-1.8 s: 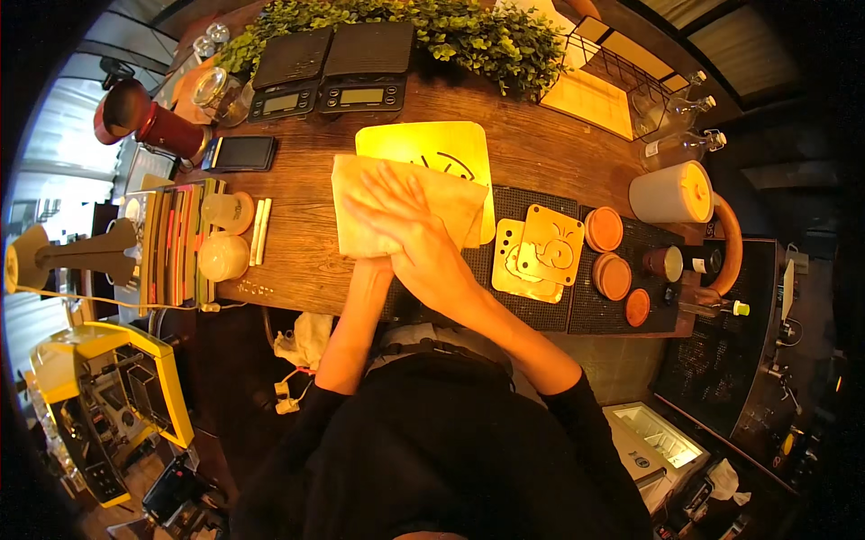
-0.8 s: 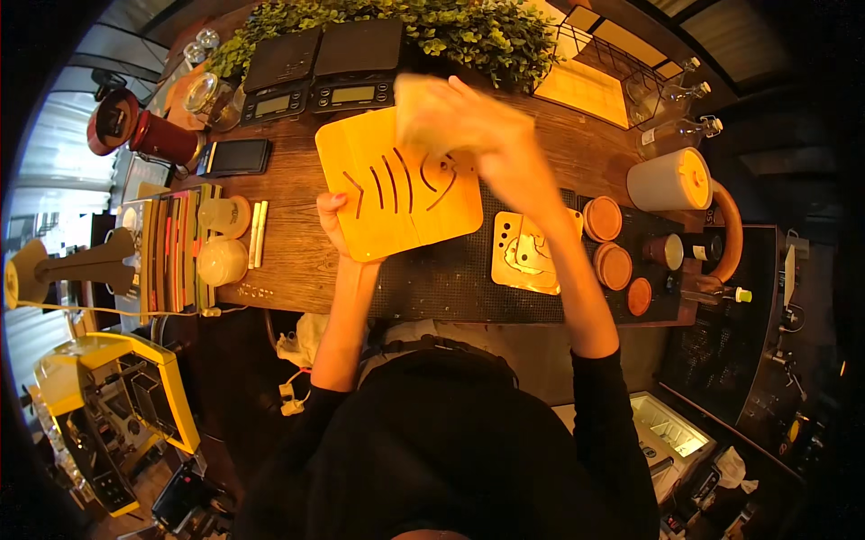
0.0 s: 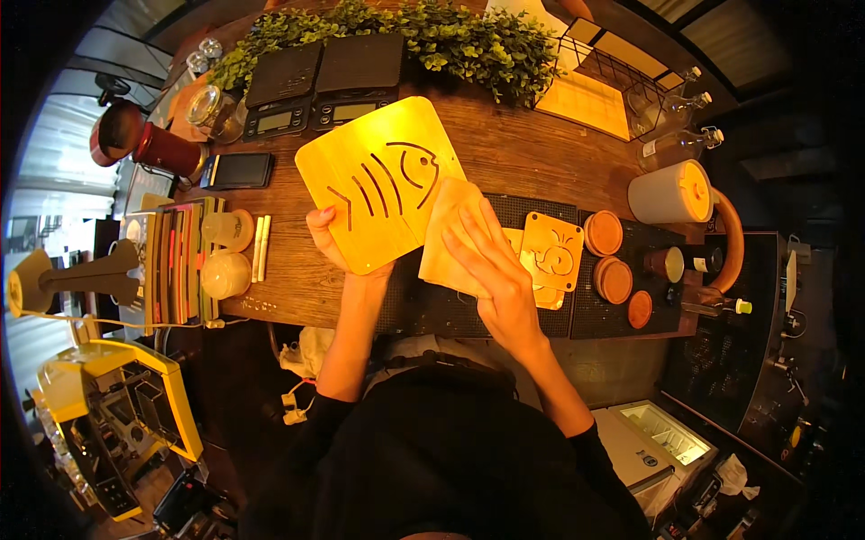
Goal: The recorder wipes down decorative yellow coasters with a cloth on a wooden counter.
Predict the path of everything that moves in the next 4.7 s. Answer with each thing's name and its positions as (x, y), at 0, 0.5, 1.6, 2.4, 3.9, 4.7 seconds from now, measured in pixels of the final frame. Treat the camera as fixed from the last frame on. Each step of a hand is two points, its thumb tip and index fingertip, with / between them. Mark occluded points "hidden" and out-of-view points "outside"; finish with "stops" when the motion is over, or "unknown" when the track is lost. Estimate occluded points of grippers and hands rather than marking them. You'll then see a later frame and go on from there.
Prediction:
yellow fishbone coaster: (383, 184) (354, 169) (358, 168) (393, 197) (363, 185) (368, 184)
beige wiping cloth: (462, 239) (517, 235) (458, 281) (457, 177) (550, 221) (371, 258)
left hand: (325, 212)/(342, 155) (287, 202)/(312, 150) (271, 202)/(308, 149) (331, 214)/(349, 153) (295, 218)/(313, 159) (345, 241)/(306, 178)
right hand: (493, 280)/(449, 234) (521, 253)/(520, 231) (499, 236)/(465, 200) (494, 207)/(454, 157) (568, 226)/(561, 193) (395, 285)/(330, 266)

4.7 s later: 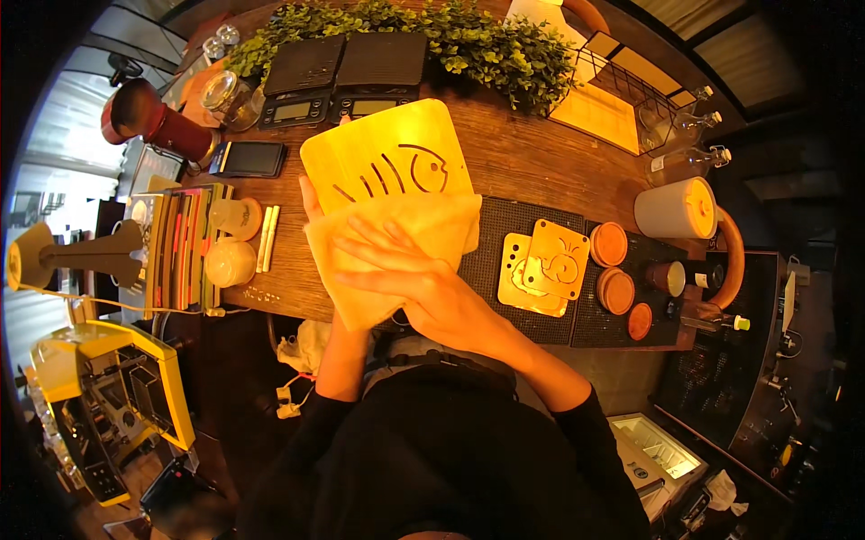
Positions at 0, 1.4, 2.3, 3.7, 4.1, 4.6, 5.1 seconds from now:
yellow fishbone coaster: (389, 180) (441, 184) (441, 188) (409, 198) (418, 215) (409, 195) (400, 199)
beige wiping cloth: (388, 254) (414, 222) (474, 270) (443, 236) (498, 164) (401, 242) (452, 292)
left hand: (364, 235)/(325, 169) (361, 203)/(391, 172) (365, 167)/(411, 136) (330, 203)/(385, 165) (327, 208)/(384, 173) (348, 196)/(395, 170) (324, 178)/(378, 145)
right hand: (409, 282)/(347, 259) (420, 250)/(369, 216) (533, 214)/(488, 195) (462, 257)/(418, 216) (492, 197)/(486, 134) (429, 261)/(368, 243) (496, 298)/(453, 284)

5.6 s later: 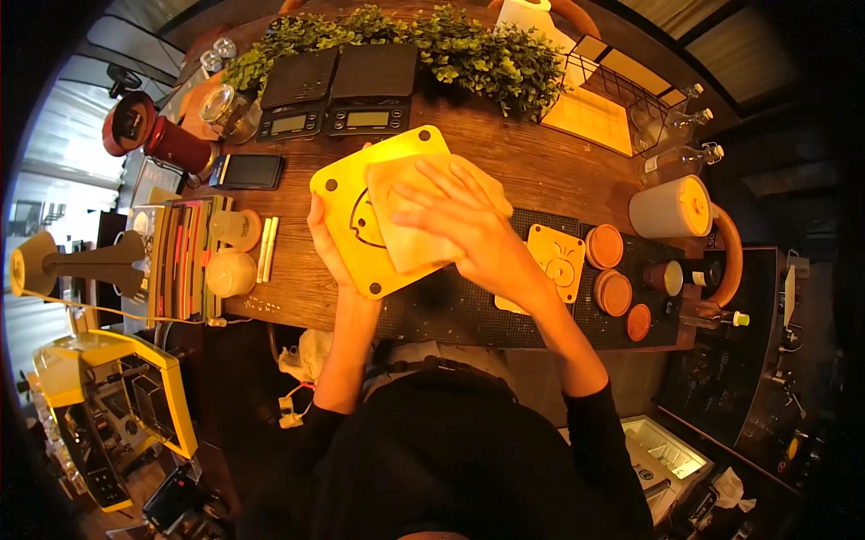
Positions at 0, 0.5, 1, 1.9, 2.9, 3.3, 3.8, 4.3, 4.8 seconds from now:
yellow fishbone coaster: (392, 209) (383, 192) (354, 180) (436, 167) (410, 198) (445, 213) (469, 150) (453, 129) (450, 130)
beige wiping cloth: (430, 211) (450, 244) (425, 321) (472, 253) (519, 217) (531, 271) (506, 186) (480, 164) (472, 167)
left hand: (312, 194)/(359, 155) (294, 197)/(339, 145) (264, 205)/(297, 150) (360, 180)/(373, 163) (340, 206)/(378, 176) (396, 199)/(427, 192) (432, 167)/(433, 167) (421, 164)/(415, 150) (418, 164)/(411, 150)
right hand: (441, 237)/(402, 213) (469, 282)/(424, 249) (456, 318)/(427, 290) (467, 218)/(459, 206) (514, 239)/(515, 207) (545, 266)/(524, 240) (503, 173)/(500, 173) (476, 152)/(475, 153) (469, 154)/(470, 158)

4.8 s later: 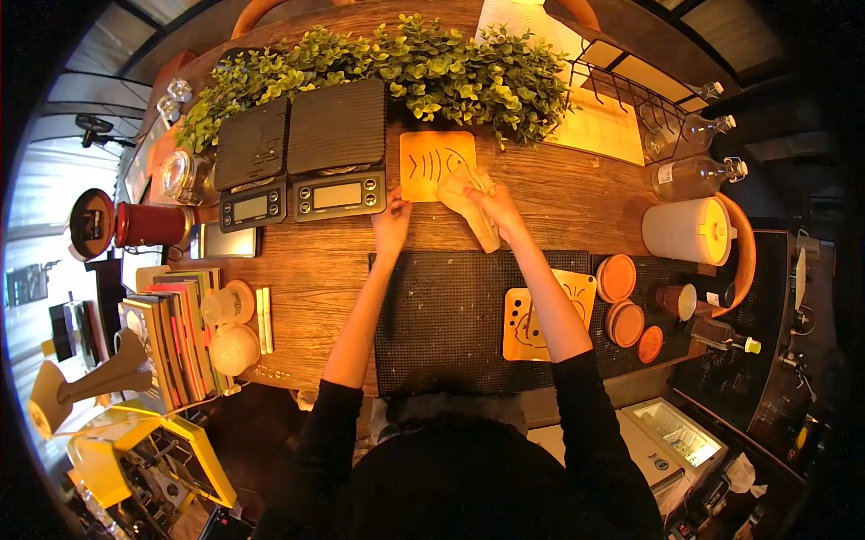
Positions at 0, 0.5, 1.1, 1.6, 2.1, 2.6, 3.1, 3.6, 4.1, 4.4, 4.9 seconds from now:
yellow whale coaster: (574, 297) (574, 297) (555, 303) (567, 301) (552, 301) (518, 310) (512, 290) (550, 257) (597, 328) (571, 316) (505, 240)
beige wiping cloth: (468, 201) (605, 289) (574, 334) (575, 339) (641, 313) (523, 264) (512, 220) (437, 314) (648, 239) (545, 238) (465, 379)
left hand: (407, 203)/(398, 187) (459, 272)/(471, 266) (518, 298)/(516, 289) (526, 328)/(539, 297) (448, 304)/(499, 250) (450, 281)/(493, 234) (456, 247)/(481, 200) (408, 305)/(427, 244) (461, 319)/(522, 243) (461, 311)/(507, 233) (409, 285)/(425, 254)
right hand: (463, 189)/(464, 189) (615, 280)/(609, 272) (582, 327)/(579, 321) (580, 334)/(574, 318) (658, 310)/(628, 290) (538, 295)/(525, 240) (529, 243)/(514, 207) (478, 334)/(457, 308) (634, 260)/(635, 214) (570, 254)/(562, 226) (488, 373)/(464, 371)

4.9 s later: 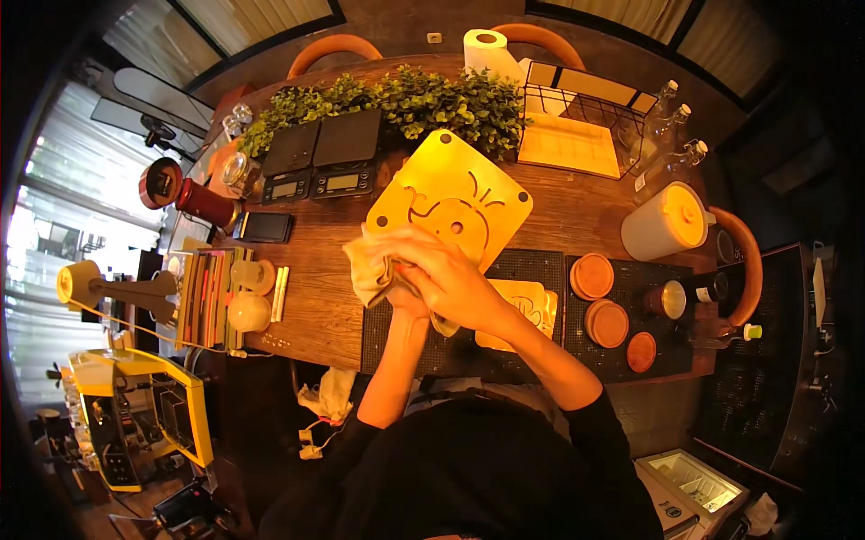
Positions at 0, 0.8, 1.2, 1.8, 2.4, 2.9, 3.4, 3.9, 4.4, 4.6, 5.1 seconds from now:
yellow whale coaster: (451, 209) (438, 193) (427, 200) (427, 198) (510, 232) (509, 228) (445, 232) (432, 247) (436, 223) (438, 229) (448, 232)
beige wiping cloth: (383, 267) (447, 237) (448, 309) (455, 258) (545, 282) (521, 311) (580, 249) (451, 193) (400, 281) (404, 298) (510, 194)
left hand: (385, 253)/(400, 230) (369, 217)/(408, 181) (346, 221)/(385, 185) (353, 223)/(385, 183) (519, 295)/(520, 227) (444, 279)/(438, 214) (371, 250)/(420, 215) (367, 258)/(407, 213) (358, 254)/(398, 211) (354, 252)/(396, 208) (365, 245)/(413, 200)
right hand: (404, 271)/(379, 256) (480, 252)/(444, 213) (481, 308)/(446, 281) (481, 276)/(451, 241) (558, 237)/(532, 223) (559, 252)/(535, 234) (574, 245)/(570, 234) (453, 231)/(434, 172) (422, 308)/(379, 258) (424, 323)/(380, 279) (513, 231)/(501, 208)

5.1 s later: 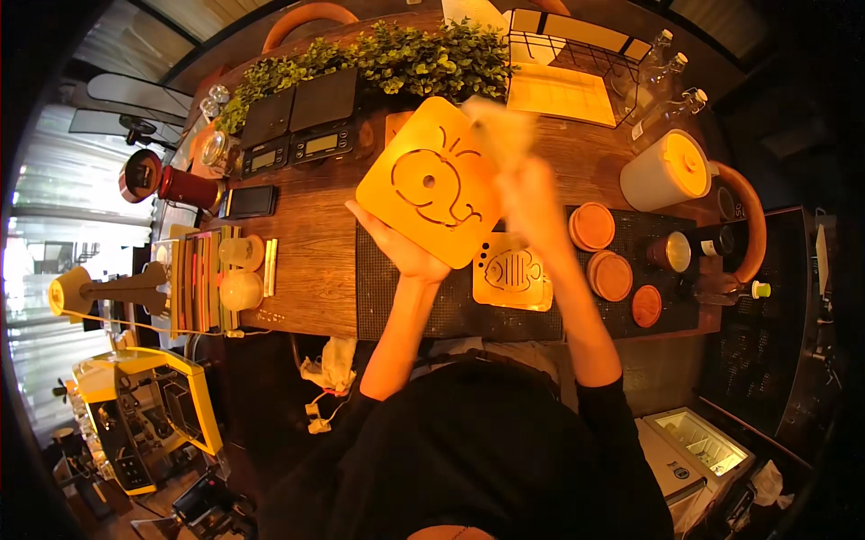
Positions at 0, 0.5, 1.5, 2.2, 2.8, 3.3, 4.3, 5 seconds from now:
yellow whale coaster: (435, 182) (423, 173) (396, 179) (374, 162) (415, 180) (421, 182) (427, 184) (416, 183)
beige wiping cloth: (500, 139) (435, 217) (483, 178) (466, 305) (410, 213) (474, 262) (499, 240) (466, 272)
left hand: (348, 203)/(396, 151) (360, 207)/(387, 166) (311, 216)/(354, 153) (280, 208)/(312, 146) (316, 196)/(370, 147) (326, 187)/(370, 145) (334, 180)/(379, 138) (316, 186)/(371, 140)
right hand: (505, 177)/(492, 155) (451, 243)/(419, 187) (518, 214)/(496, 170) (490, 288)/(456, 274) (430, 227)/(385, 188) (493, 257)/(447, 231) (506, 240)/(472, 216) (482, 275)/(445, 254)

